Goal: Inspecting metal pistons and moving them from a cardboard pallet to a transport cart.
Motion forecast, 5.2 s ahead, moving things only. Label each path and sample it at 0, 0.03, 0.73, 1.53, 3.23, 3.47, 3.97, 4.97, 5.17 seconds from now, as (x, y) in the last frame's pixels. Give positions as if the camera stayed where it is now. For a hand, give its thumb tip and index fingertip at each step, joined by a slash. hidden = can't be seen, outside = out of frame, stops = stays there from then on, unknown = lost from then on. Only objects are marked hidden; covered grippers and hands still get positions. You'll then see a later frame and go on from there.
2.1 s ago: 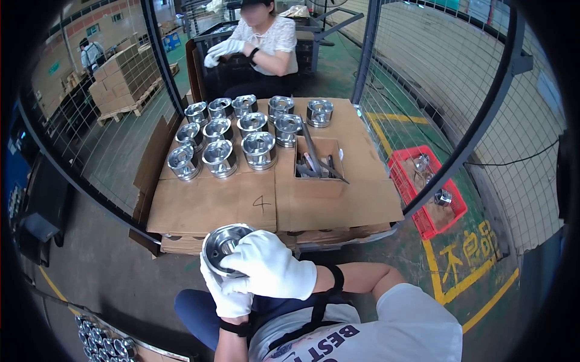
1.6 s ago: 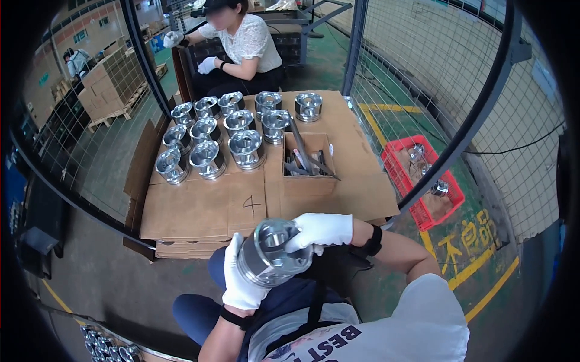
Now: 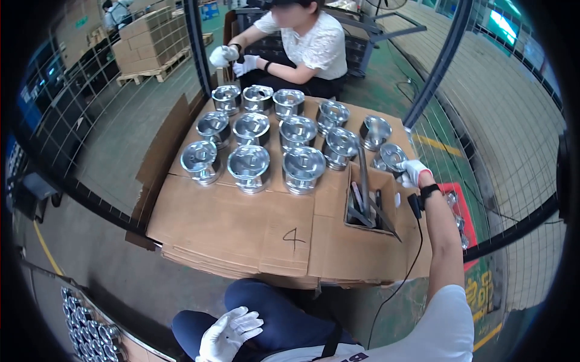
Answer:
left hand: (226, 319)/(244, 311) (226, 320)/(243, 311) (189, 327)/(190, 316) (218, 323)/(211, 318) (213, 340)/(214, 329) (215, 337)/(215, 328) (225, 350)/(224, 339) outside outside
right hand: (398, 165)/(401, 171) (397, 162)/(399, 170) (399, 248)/(395, 220) (257, 341)/(244, 335) (227, 336)/(241, 343) (230, 334)/(239, 341) (281, 319)/(270, 310) (310, 338)/(298, 323) (304, 341)/(291, 324)

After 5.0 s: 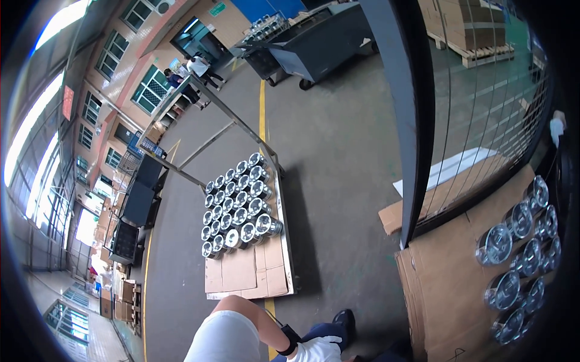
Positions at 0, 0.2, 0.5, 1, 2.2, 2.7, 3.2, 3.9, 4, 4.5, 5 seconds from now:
left hand: outside outside outside (331, 356)/(327, 352) (305, 324)/(307, 325) (289, 310)/(290, 312) (278, 305)/(279, 309) (281, 305)/(282, 309) (281, 305)/(281, 309) (277, 306)/(278, 310) (282, 308)/(283, 311)

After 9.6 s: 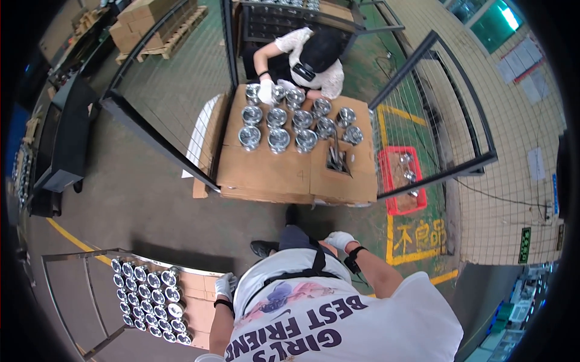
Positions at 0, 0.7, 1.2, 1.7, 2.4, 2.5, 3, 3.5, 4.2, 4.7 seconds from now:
shiny metal piston: (249, 138) (249, 138) (249, 138) (249, 138) (248, 146) (249, 146) (246, 148) (245, 144) (254, 181) (246, 212)
shiny metal piston: (252, 116) (252, 116) (252, 116) (252, 116) (252, 116) (252, 116) (252, 116) (249, 119) (249, 150) (237, 178)
left hand: (230, 272)/(233, 274) (232, 271)/(234, 273) (231, 247)/(233, 248) (241, 165)/(232, 164) (249, 143)/(246, 136) (246, 143)/(244, 138) (243, 141)/(244, 140) (245, 134)/(246, 133) (244, 180)/(247, 175) (240, 210)/(242, 209)
right hand: (325, 242)/(326, 242) (324, 236)/(326, 237) (321, 218)/(324, 219) (334, 204)/(336, 207) (315, 252)/(317, 258) (312, 246)/(313, 251) (312, 242)/(313, 246) (315, 238)/(315, 242) (289, 145)/(291, 145) (277, 143)/(278, 144)

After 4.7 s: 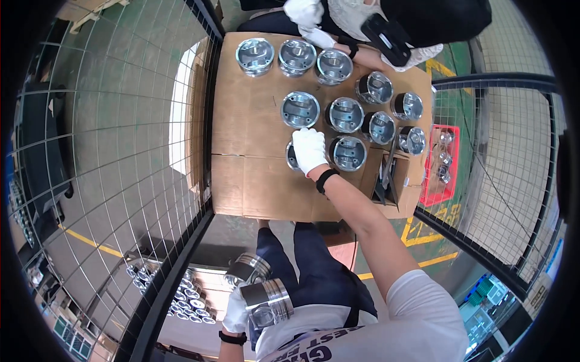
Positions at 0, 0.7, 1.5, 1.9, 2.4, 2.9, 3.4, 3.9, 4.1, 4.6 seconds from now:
shiny metal piston: (266, 303) (263, 303) (236, 339) (196, 331) (139, 314) (79, 268) (38, 169) hidden hidden hidden
shiny metal piston: (247, 271) (242, 282) (220, 333) (176, 330) (119, 313) (58, 241) (24, 145) hidden hidden hidden
shiny metal piston: (303, 155) (292, 150) (301, 209) (322, 228) (309, 255) (241, 271) (172, 240) (117, 150) (126, 92) outside
shiny metal piston: (300, 110) (303, 108) (309, 188) (334, 210) hidden hidden hidden hidden hidden outside
left hand: (257, 293)/(260, 286) (231, 262)/(237, 251) (246, 345)/(245, 333) (231, 353)/(230, 342) (144, 330)/(142, 320) (68, 258)/(71, 249) (35, 158)/(41, 152) unknown
right hand: (300, 142)/(301, 142) (292, 128)/(294, 127) (300, 192)/(294, 199) (318, 208)/(312, 208) (317, 259)/(319, 251) (236, 269)/(241, 265) (175, 248)/(179, 245) (121, 146)/(121, 146) (133, 85)/(132, 87) outside

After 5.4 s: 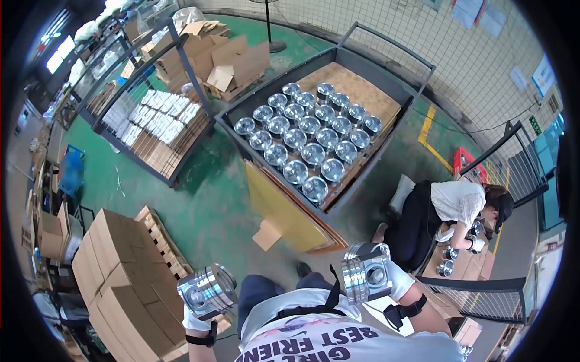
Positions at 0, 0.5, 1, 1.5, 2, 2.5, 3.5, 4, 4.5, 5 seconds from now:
shiny metal piston: (207, 293) (156, 193) (166, 113) (214, 67) (250, 59) (274, 46) (307, 34) (322, 29) (330, 33) (331, 34)
shiny metal piston: (222, 275) (169, 177) (183, 105) (230, 68) (265, 67) (287, 56) (318, 47) (330, 42) (338, 47) (337, 48)
shiny metal piston: (367, 276) (274, 221) (220, 164) (211, 143) (190, 144) (202, 111) (279, 49) (309, 54) (325, 73) (326, 81)
shiny metal piston: (362, 252) (281, 196) (234, 146) (236, 134) (216, 142) (227, 118) (296, 56) (321, 64) (334, 84) (336, 92)
left hand: (197, 287)/(204, 280) (154, 187)/(159, 183) (168, 108)/(172, 105) (210, 63)/(217, 61) (243, 54)/(250, 54) (268, 35)/(274, 38) (304, 26)/(307, 31) (323, 25)/(325, 30) (331, 29)/(332, 33) (332, 30)/(332, 34)
right hand: (372, 260)/(362, 261) (280, 209)/(271, 202) (212, 165)/(224, 156) (214, 143)/(221, 142) (191, 149)/(199, 148) (201, 111)/(208, 117) (288, 53)/(289, 55) (312, 57)/(313, 61) (328, 76)/(327, 80) (331, 84)/(330, 89)

